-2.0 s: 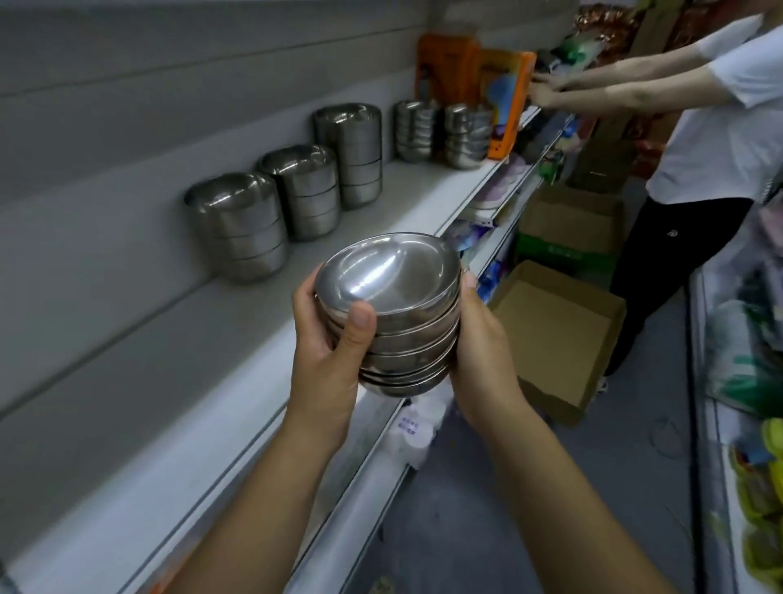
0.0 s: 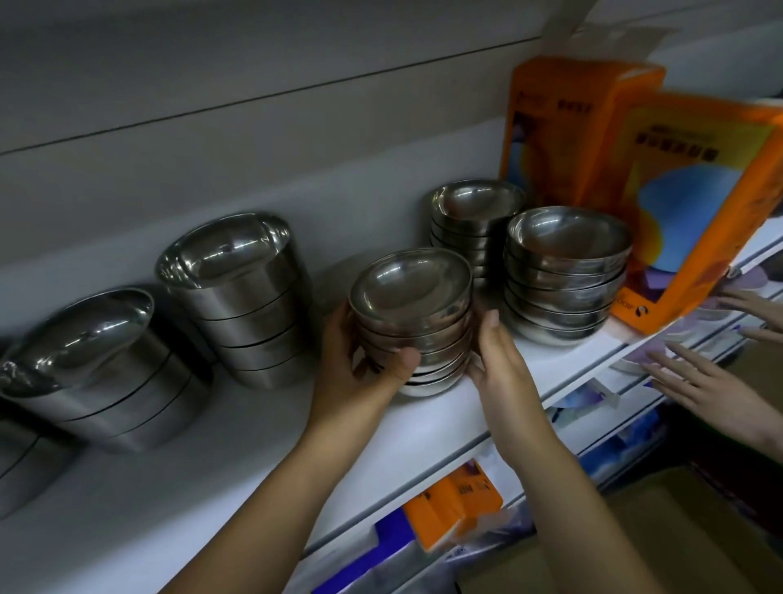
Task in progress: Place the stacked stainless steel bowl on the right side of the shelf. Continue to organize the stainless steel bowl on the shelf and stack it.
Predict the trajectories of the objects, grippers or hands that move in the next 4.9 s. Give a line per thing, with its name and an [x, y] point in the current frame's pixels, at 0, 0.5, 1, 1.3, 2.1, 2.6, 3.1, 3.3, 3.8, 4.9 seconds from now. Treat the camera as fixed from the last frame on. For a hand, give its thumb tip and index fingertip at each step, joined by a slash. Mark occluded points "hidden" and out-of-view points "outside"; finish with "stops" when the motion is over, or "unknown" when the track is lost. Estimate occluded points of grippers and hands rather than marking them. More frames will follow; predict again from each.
tall stack of small steel bowls: [412, 318] [399, 302] [382, 271] [374, 260] [376, 270] [376, 270] hidden hidden hidden hidden
left hand: [424, 354]/[370, 294] [420, 343]/[365, 289] [409, 304]/[350, 263] [399, 291]/[336, 257] [306, 433]/[290, 392] outside unknown
right hand: [493, 307]/[468, 294] [424, 299]/[403, 295] [426, 268]/[421, 273] [426, 256]/[404, 268] [375, 364]/[405, 327] outside unknown

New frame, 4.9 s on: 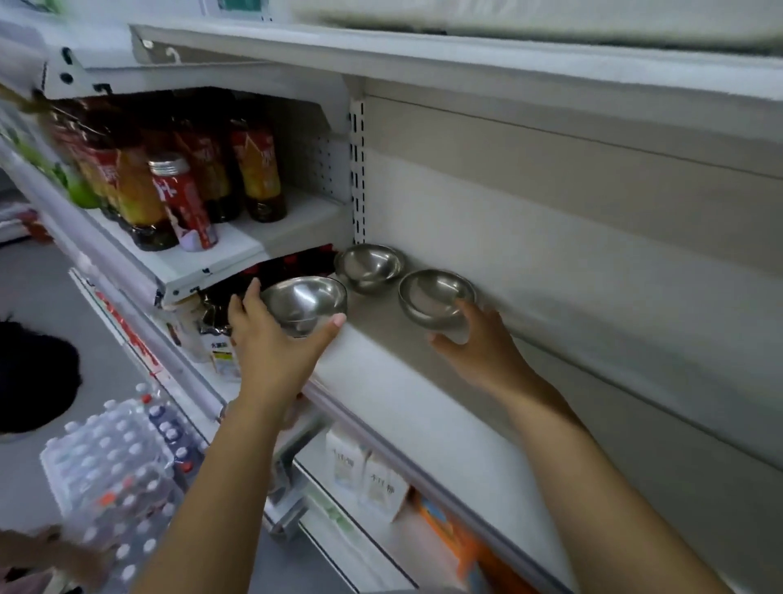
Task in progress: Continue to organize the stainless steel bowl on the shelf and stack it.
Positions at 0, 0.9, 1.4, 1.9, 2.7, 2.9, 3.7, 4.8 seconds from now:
short stack of small steel bowls: [303, 305] [317, 300] [314, 321] [306, 317] [297, 309] [300, 310] stops
small steel bowl: [436, 298] [407, 258] [326, 286] [314, 286] [302, 279] [306, 279] [310, 300] [310, 302]
small steel bowl: [369, 266] [369, 266] [369, 266] [369, 266] [380, 265] [383, 243] [317, 267] [317, 269]
left hand: [343, 317]/[257, 279] [335, 322]/[267, 264] [323, 331]/[278, 254] [313, 327]/[284, 276] [300, 316]/[266, 273] [305, 317]/[270, 273] [301, 302]/[284, 252] [302, 302]/[286, 254]
right hand: [430, 332]/[449, 296] [409, 288]/[411, 280] [343, 302]/[342, 292] [377, 268]/[379, 256] [385, 280]/[389, 276] [387, 260]/[392, 255] [330, 269]/[341, 238] [344, 266]/[330, 255]

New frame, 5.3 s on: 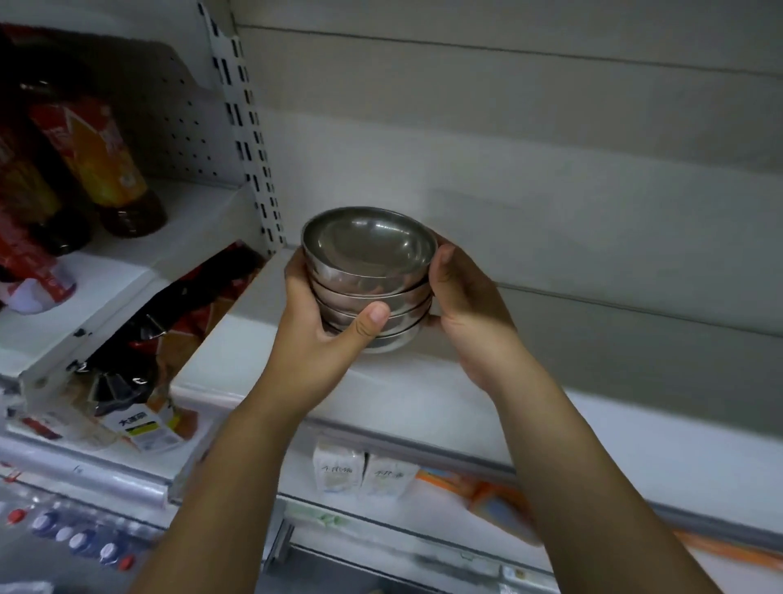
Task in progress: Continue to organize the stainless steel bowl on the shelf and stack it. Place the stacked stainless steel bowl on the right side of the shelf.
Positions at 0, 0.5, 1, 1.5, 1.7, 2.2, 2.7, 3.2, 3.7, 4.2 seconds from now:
short stack of small steel bowls: [371, 325] outside hidden hidden hidden hidden hidden outside outside outside
small steel bowl: [369, 300] outside hidden hidden hidden hidden hidden outside outside outside
small steel bowl: [368, 249] outside hidden hidden hidden hidden hidden hidden outside outside
left hand: [384, 305]/[328, 242] outside unknown
right hand: [439, 245]/[404, 235] outside unknown

